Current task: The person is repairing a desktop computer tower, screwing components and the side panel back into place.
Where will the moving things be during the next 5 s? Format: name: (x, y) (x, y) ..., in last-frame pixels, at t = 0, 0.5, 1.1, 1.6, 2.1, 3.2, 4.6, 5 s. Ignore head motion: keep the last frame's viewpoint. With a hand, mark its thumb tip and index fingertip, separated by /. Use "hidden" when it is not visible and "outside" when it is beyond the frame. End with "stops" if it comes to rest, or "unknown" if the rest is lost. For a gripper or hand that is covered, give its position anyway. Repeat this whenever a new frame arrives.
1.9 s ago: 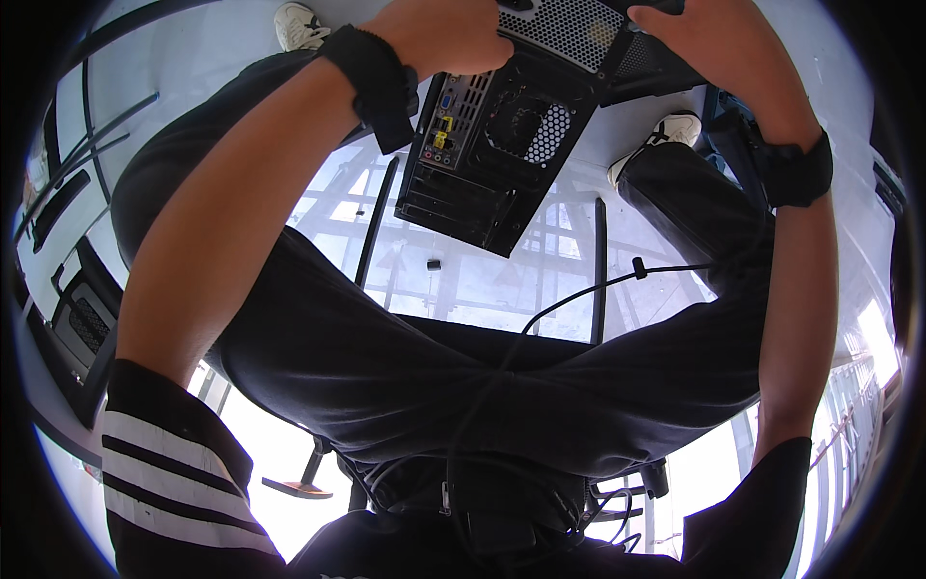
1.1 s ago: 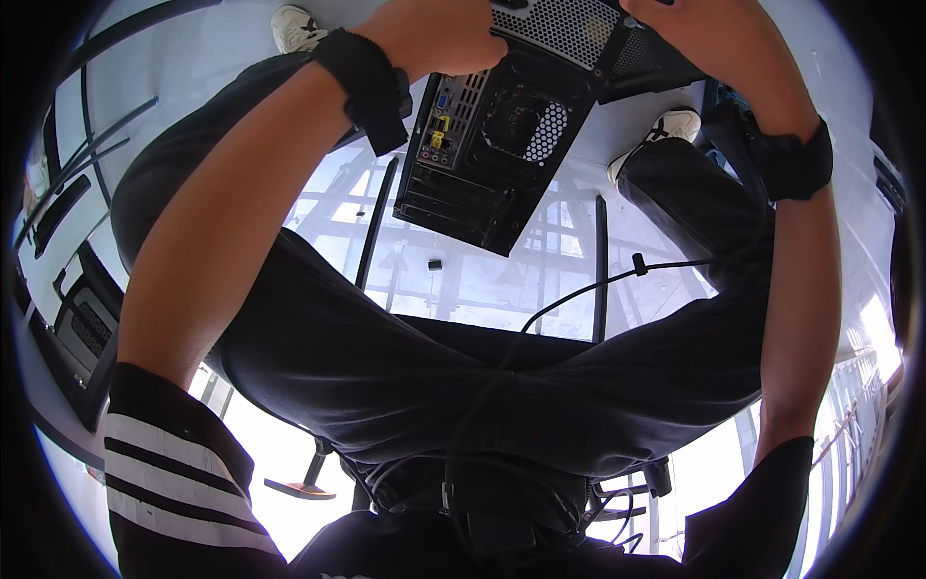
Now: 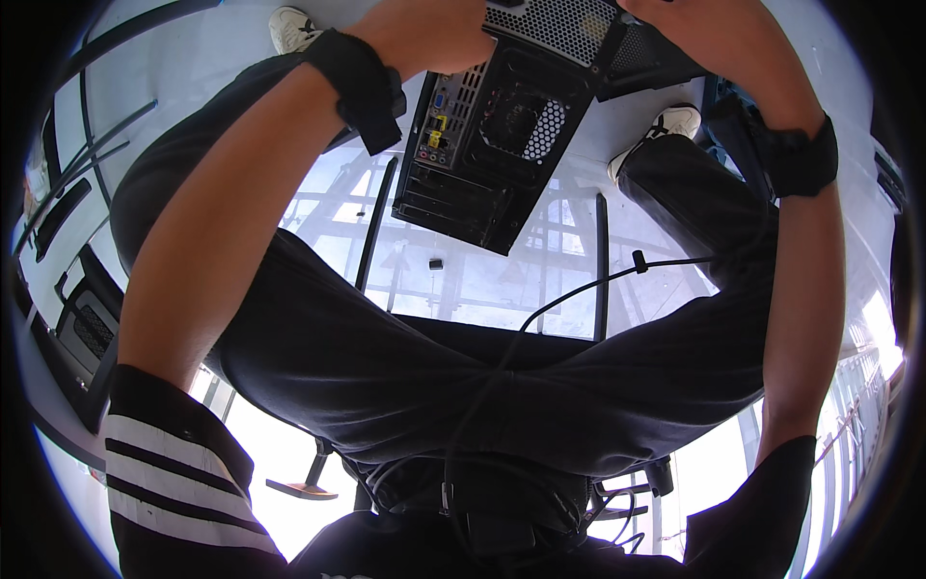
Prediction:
black desktop computer tower: (499, 120) (506, 119) (505, 114) (508, 112) (505, 110) (510, 96) (556, 99) (518, 96)
left hand: (474, 42)/(445, 41) (431, 57)/(436, 39) (434, 73)/(433, 61) (438, 58)/(434, 53) (425, 9)/(410, 22) (494, 57)/(445, 96) (528, 211)/(543, 196) (454, 182)/(489, 170)
right hand: (643, 10)/(666, 11) (648, 6)/(662, 5) (644, 2)/(658, 2) (647, 4)/(660, 6) (640, 5)/(658, 9) (645, 7)/(662, 14) (704, 18)/(695, 13) (724, 42)/(721, 46)

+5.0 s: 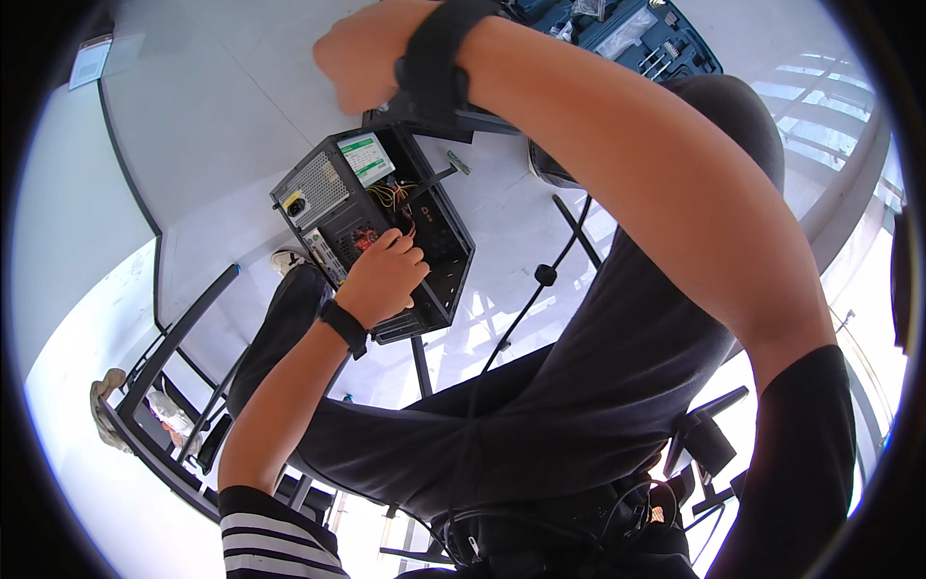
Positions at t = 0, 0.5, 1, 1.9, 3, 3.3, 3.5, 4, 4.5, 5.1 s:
black desktop computer tower: (376, 229) (379, 242) (394, 223) (402, 215) stops
black and silver screwdriver: hidden (329, 132) (332, 125) (349, 123) (354, 120) (350, 120) (354, 119) (356, 126) stops
small green circuit board with ribbon cable: (457, 162) (457, 162) (457, 162) (318, 171) (405, 243) (400, 241) (402, 238) (431, 260) (423, 255) (431, 252)
left hand: (405, 300)/(416, 276) (362, 322)/(362, 313) (412, 311)/(408, 305) (322, 175)/(296, 161) (409, 250)/(404, 242) (400, 246)/(395, 241) (402, 242)/(398, 237) (434, 266)/(426, 253) (424, 257)/(417, 240) (431, 256)/(428, 240)
right hand: (349, 90)/(367, 80) (301, 104)/(308, 97) (316, 105)/(329, 95) (350, 96)/(364, 86) (339, 108)/(366, 92) (335, 106)/(350, 90) (339, 106)/(353, 90) (343, 112)/(360, 97) (344, 111)/(364, 93) (349, 116)/(368, 100)

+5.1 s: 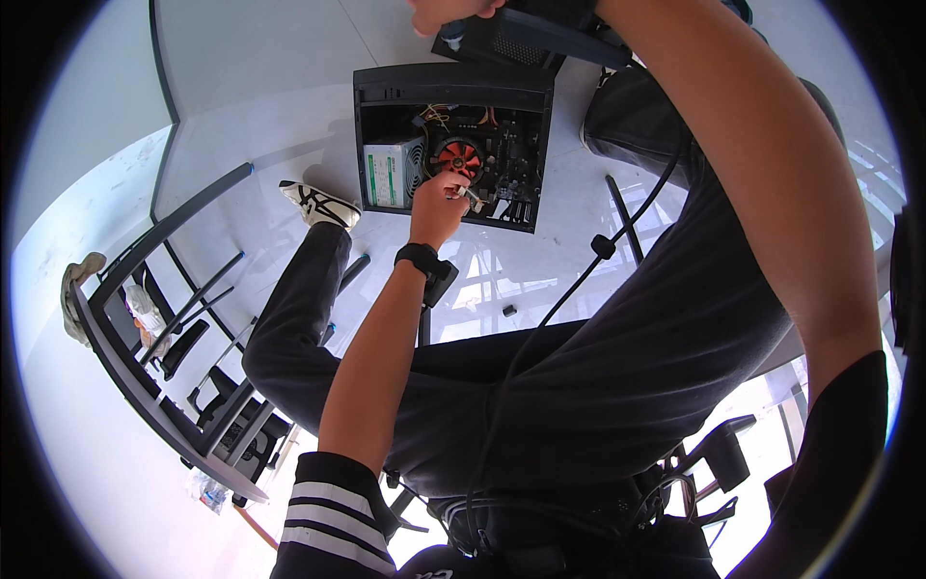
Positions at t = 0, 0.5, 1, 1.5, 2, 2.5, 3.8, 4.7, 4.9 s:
black desktop computer tower: (453, 145) (453, 145) (453, 145) (453, 145) (453, 145) (453, 145) (455, 140) (420, 155) (412, 150)
black vented side panel: (498, 43) (498, 43) (498, 43) (498, 43) (498, 43) (498, 43) (527, 6) outside outside
black and silver screwdriver: (453, 32) (451, 36) (453, 35) (447, 36) hidden hidden (607, 46) outside outside
small green circuit board with ribbon cable: (467, 194) (478, 188) (481, 194) (490, 202) (493, 198) hidden hidden hidden hidden
left hand: (464, 199)/(465, 183) (482, 191)/(473, 180) (477, 189)/(470, 180) (499, 208)/(489, 185) (498, 194)/(491, 200) (494, 212)/(483, 216) (493, 247)/(491, 237) (473, 196)/(466, 167) (479, 159)/(475, 128)
right hand: (446, 14)/(468, 7) (448, 18)/(460, 7) (465, 20)/(475, 9) (451, 25)/(467, 15) outside outside (577, 41)/(592, 44) outside outside

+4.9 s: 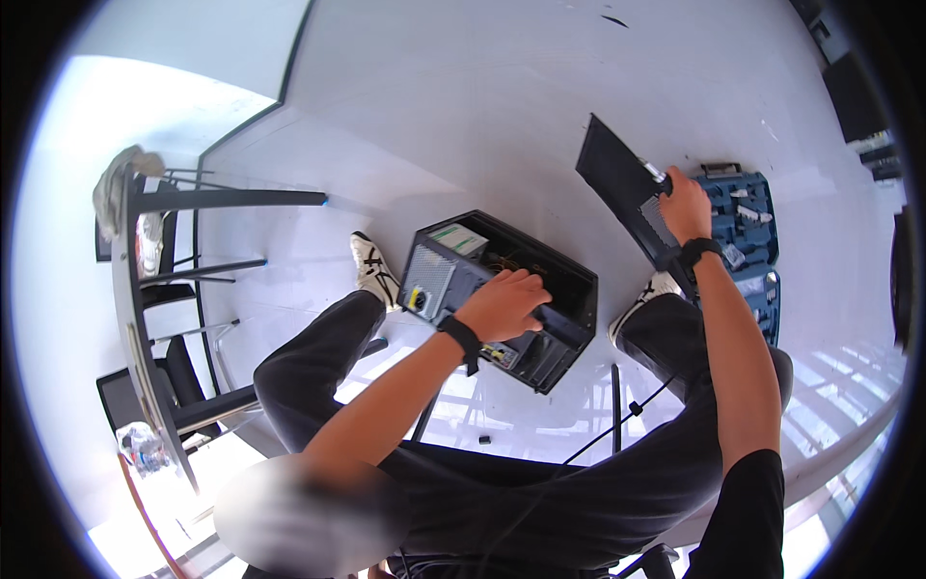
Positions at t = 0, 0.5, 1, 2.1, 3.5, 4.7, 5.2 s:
black desktop computer tower: (496, 300) (514, 268) (516, 276) stops
black vented side panel: (634, 200) (651, 184) (663, 173) (698, 249) (632, 145) (582, 81) (607, 102)
black and silver screwdriver: (658, 178) (715, 179) (702, 142) (784, 251) (688, 131) (699, 111) (665, 121)
small green circuit board with ribbon cable: hidden (560, 209) (560, 209) (550, 279) hidden hidden hidden
left hand: (537, 328)/(543, 303) (551, 311)/(553, 279) (492, 362)/(488, 354) (535, 268)/(538, 271) (549, 238)/(540, 231) (151, 246)/(156, 250) (146, 256)/(149, 258)
right hand: (663, 195)/(668, 179) (704, 188)/(716, 182) (697, 160)/(708, 147) (752, 248)/(763, 256) (682, 147)/(689, 133) (655, 105)/(675, 114) (654, 117)/(664, 118)

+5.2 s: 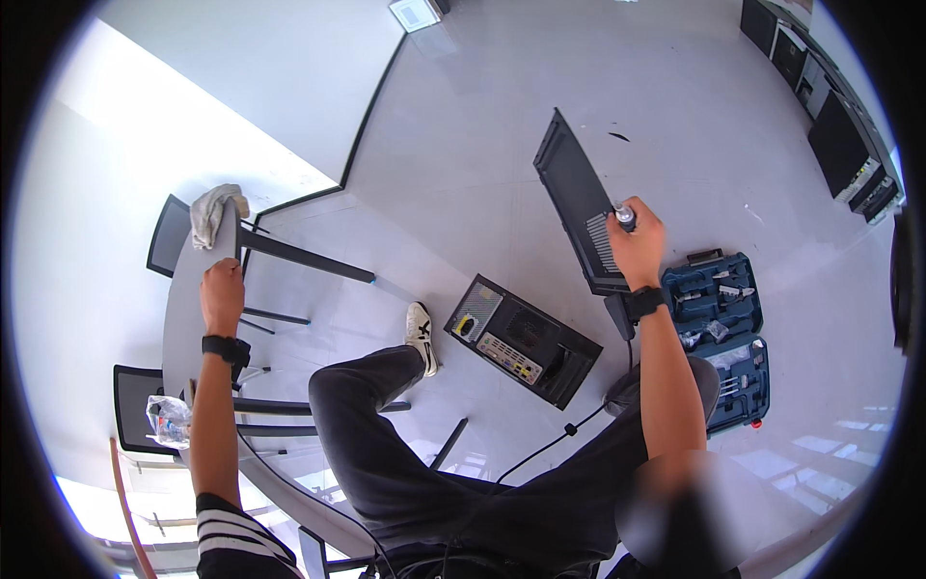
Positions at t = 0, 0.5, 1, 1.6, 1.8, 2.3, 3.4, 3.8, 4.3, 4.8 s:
black vented side panel: (582, 207) (578, 243) (552, 257) (544, 274) (532, 276) (528, 279) (516, 290) stops
black and silver screwdriver: (625, 216) (605, 257) (579, 269) (575, 270) (567, 279) (559, 284) (545, 304) (545, 308) (550, 316) (550, 319)
left hand: (240, 266)/(240, 269) (482, 288)/(480, 286) (508, 300)/(509, 297) (511, 339)/(514, 331) (514, 337)/(516, 329) unknown
right hand: (617, 214)/(624, 214) (613, 259)/(614, 250) (590, 277)/(587, 267) (579, 279)/(579, 270) (575, 288)/(572, 279) (570, 294)/(566, 282) (560, 314)/(556, 306) (557, 318)/(556, 309) (561, 324)/(554, 315) (554, 327)/(550, 316)

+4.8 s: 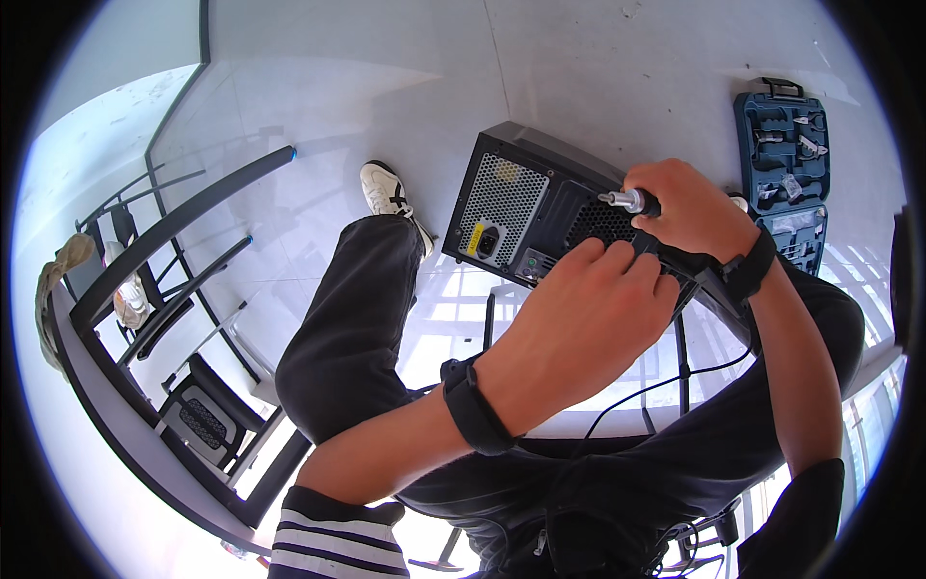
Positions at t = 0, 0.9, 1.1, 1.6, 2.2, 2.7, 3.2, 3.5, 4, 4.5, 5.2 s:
black desktop computer tower: (557, 220) (591, 238) (589, 240) (574, 237) stops
black vented side panel: (557, 153) (577, 157) (589, 166) (597, 173) (566, 154) (565, 155) (567, 154) (554, 147) (536, 144) (545, 147) (545, 147)
black and silver screwdriver: (632, 201) (640, 174) (662, 182) (679, 205) (645, 182) (638, 167) (634, 156) (605, 160) (569, 145) stops
small screw: hidden hidden hidden hidden hidden hidden hidden hidden hidden (444, 120) (461, 131)
left hand: (626, 310)/(635, 307) (523, 212)/(523, 203) (536, 188)/(536, 163) (551, 191)/(540, 150) (480, 123)/(448, 149) (485, 123)/(475, 155) (441, 124)/(467, 137) (420, 141)/(437, 136) (456, 122)/(464, 116) (467, 130)/(469, 113) (468, 142)/(477, 121)
right hand: (642, 217)/(632, 194) (645, 214)/(640, 178) (673, 234)/(667, 190) (685, 253)/(690, 218) (633, 212)/(648, 183) (625, 211)/(643, 193) (628, 205)/(648, 187) (618, 201)/(623, 167) (588, 168)/(597, 153) (600, 165)/(609, 153) (599, 165)/(612, 151)

